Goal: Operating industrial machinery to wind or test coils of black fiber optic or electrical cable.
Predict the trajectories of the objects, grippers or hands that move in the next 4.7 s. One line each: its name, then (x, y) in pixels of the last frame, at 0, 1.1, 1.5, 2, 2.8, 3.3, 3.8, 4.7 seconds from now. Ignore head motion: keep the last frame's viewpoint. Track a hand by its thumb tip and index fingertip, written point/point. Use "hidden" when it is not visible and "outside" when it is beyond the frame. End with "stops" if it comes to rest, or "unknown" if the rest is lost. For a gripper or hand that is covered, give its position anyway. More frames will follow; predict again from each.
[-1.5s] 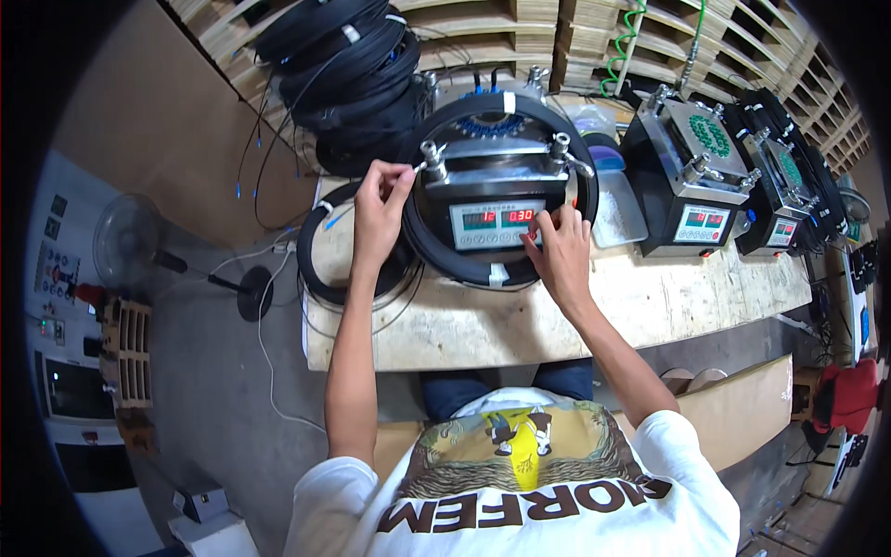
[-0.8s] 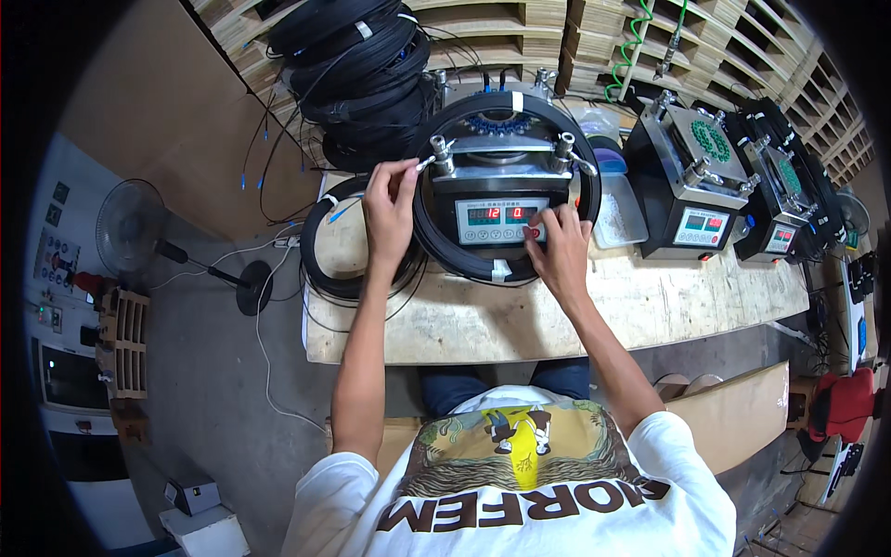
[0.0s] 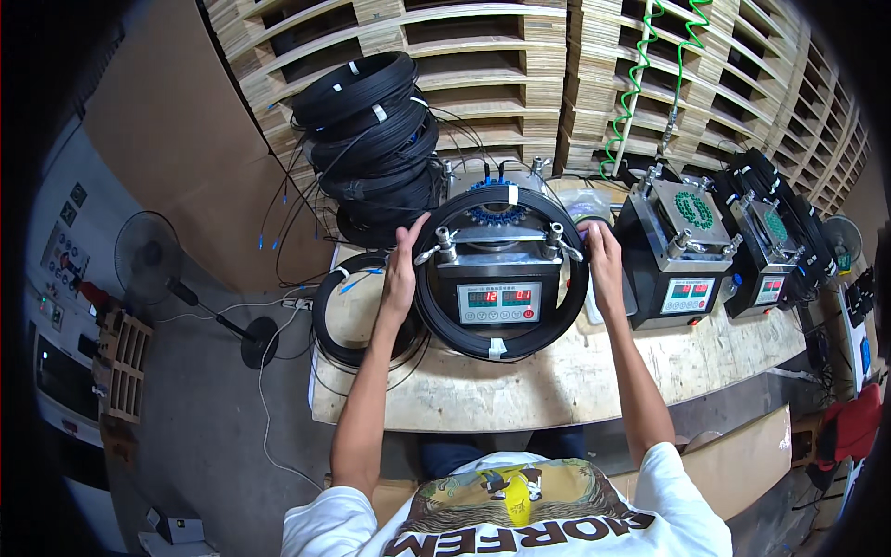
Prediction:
left hand: (397, 231)/(422, 215) (431, 172)/(427, 186) (435, 163)/(441, 170) (429, 152)/(427, 162) (438, 154)/(444, 178) (437, 153)/(449, 179) (438, 153)/(438, 175) (434, 154)/(434, 166)
right hand: (596, 224)/(581, 233) (566, 160)/(560, 157) (547, 158)/(543, 160) (567, 154)/(563, 156) (560, 155)/(551, 167) (555, 159)/(552, 162) (560, 155)/(549, 158) (558, 158)/(552, 154)

